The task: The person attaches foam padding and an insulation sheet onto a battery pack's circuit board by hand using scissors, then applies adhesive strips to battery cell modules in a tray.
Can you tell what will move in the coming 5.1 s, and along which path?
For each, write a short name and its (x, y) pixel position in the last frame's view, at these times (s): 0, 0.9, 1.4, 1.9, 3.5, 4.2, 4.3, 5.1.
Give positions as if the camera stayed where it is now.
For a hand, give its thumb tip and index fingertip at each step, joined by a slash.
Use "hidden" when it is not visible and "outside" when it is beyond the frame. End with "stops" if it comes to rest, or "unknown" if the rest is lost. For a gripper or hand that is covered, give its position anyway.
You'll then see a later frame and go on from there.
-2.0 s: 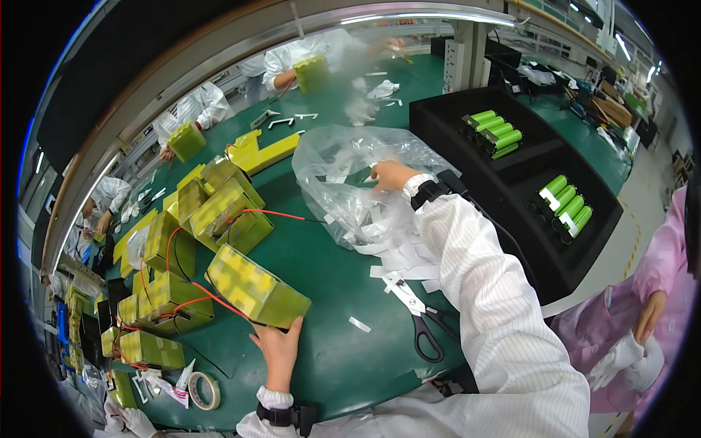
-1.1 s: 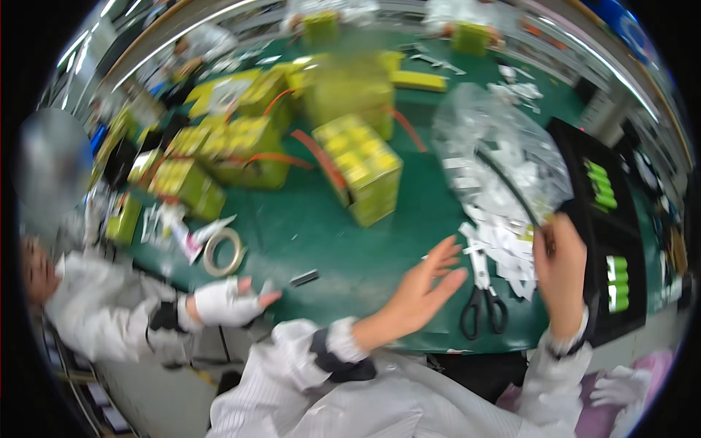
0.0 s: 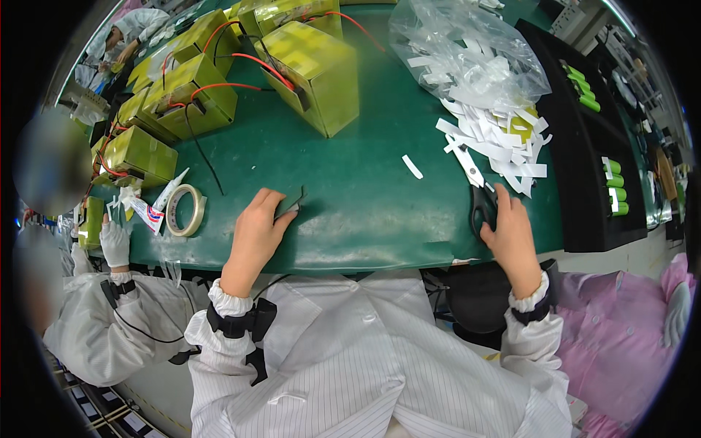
black-handled scissors: (478, 188) (454, 240) (455, 240) (456, 242) (497, 160) stops
bundle of white-backed adhesive strips: (289, 204) (387, 172) (396, 174) (400, 171) (265, 210) (535, 202) (545, 198) (551, 183)
small black foam strip: (291, 210) (432, 189) (436, 189) (446, 187) hidden hidden hidden hidden
left hand: (294, 212)/(283, 199) (426, 196)/(419, 192) (434, 198)/(427, 191) (439, 197)/(429, 193) (245, 177)/(288, 174) (558, 183)/(550, 224) (562, 178)/(557, 214) (572, 163)/(568, 200)
right hand: (490, 226)/(498, 189) (460, 335)/(450, 234) (458, 336)/(450, 234) (444, 292)/(450, 240) (499, 198)/(499, 173) (570, 200)/(581, 176) (568, 194)/(581, 170) (576, 181)/(588, 158)

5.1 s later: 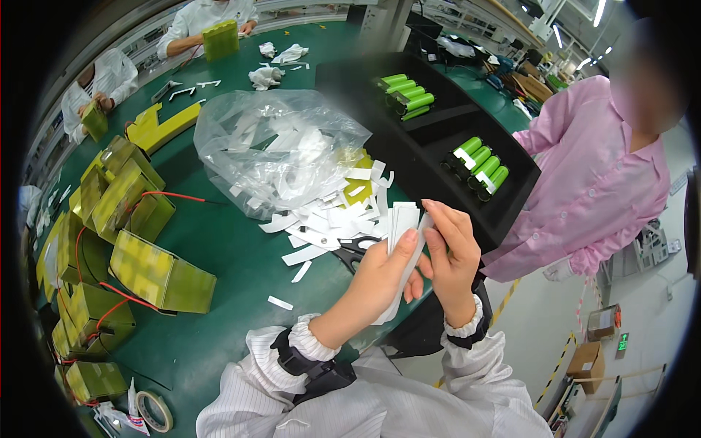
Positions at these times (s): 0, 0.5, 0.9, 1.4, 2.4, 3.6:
bundle of white-backed adhesive strips: (399, 257) (413, 244) (418, 245) (218, 189) (318, 177) (342, 145)
green adhesive strip: hidden hidden hidden hidden (537, 164) (517, 198)
left hand: (408, 230)/(426, 256) (422, 243)/(426, 271) (426, 248)/(423, 275) (214, 159)/(217, 159) (340, 185)/(342, 182) (347, 168)/(341, 146)
right hand: (426, 230)/(427, 206) (437, 233)/(443, 222) (442, 234)/(448, 226) (416, 197)/(419, 187) (543, 199)/(534, 194) (523, 228)/(516, 225)

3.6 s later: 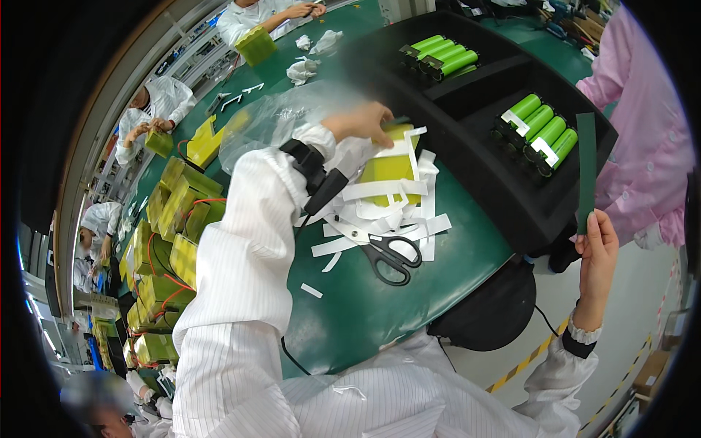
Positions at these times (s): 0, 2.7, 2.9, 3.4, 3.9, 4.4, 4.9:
yellow insulation sheet: (390, 166) (117, 269) hidden hidden hidden hidden hidden
green adhesive strip: (586, 173) hidden (579, 154) (557, 125) (541, 123) (535, 141) (533, 143)
left hand: (389, 149)/(385, 126) (107, 272)/(112, 278) (118, 288)/(121, 293) (497, 74)/(482, 76) (517, 95)/(509, 95) (513, 106)/(508, 106) (507, 110)/(503, 111)
right hand: (593, 215)/(585, 210) (582, 199)/(589, 171) (588, 208)/(585, 191) (593, 157)/(590, 155) (567, 140)/(569, 144) (564, 157)/(568, 158) (563, 166)/(561, 159)

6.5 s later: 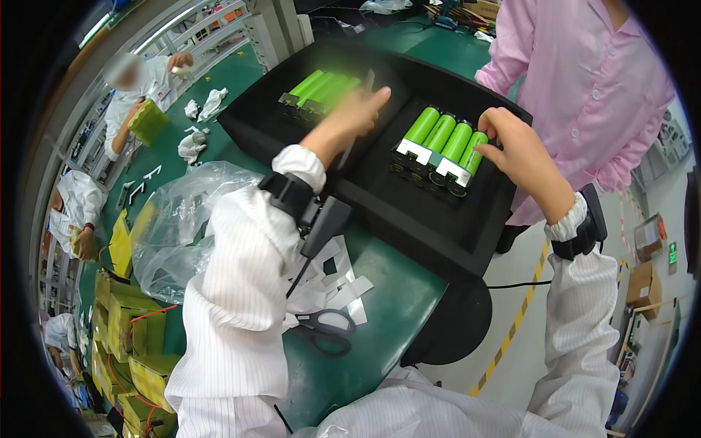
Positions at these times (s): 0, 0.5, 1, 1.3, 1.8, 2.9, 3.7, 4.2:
bundle of white-backed adhesive strips: (357, 118) (390, 116) (385, 108) (382, 102) hidden (428, 227) (368, 305) (320, 300)
green battery cell module: (440, 149) (437, 144) (434, 134) (453, 108) stops
left hand: (391, 91)/(378, 105) (404, 114)/(397, 136) (395, 71)/(394, 111) (395, 51)/(413, 80) (351, 124)/(327, 109) (473, 196)/(473, 191) (381, 266)/(408, 265) (323, 257)/(356, 264)
right hand: (478, 154)/(486, 125) (450, 122)/(481, 136) (501, 92)/(490, 132) (533, 95)/(508, 127) (525, 93)/(499, 108) (479, 179)/(470, 161) (413, 241)/(407, 226) (362, 240)/(365, 229)

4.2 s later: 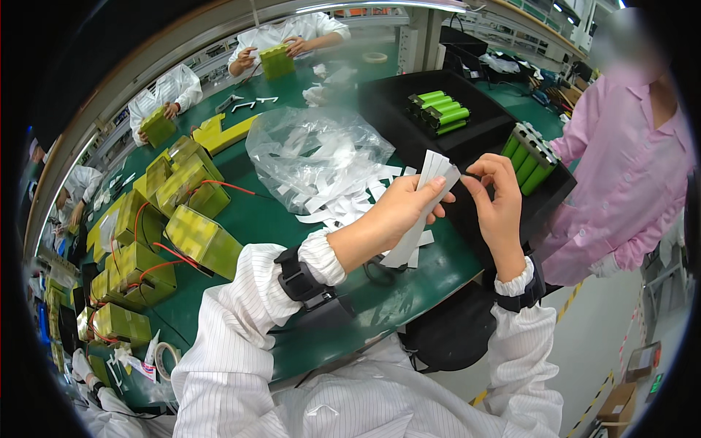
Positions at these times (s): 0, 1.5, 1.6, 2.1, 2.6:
bundle of white-backed adhesive strips: (421, 210) (443, 163) (463, 158) (488, 144) (492, 129)
green adhesive strip: hidden (466, 161) (496, 158) (529, 162) (524, 163)
left hand: (444, 176)/(451, 199) (434, 123)/(448, 130) (450, 116)/(463, 127) (513, 134)/(511, 136) (498, 139)/(498, 136)
right hand: (466, 179)/(471, 173) (495, 196)/(497, 188) (523, 189)/(524, 182) (551, 181)/(547, 188) (541, 185)/(543, 189)

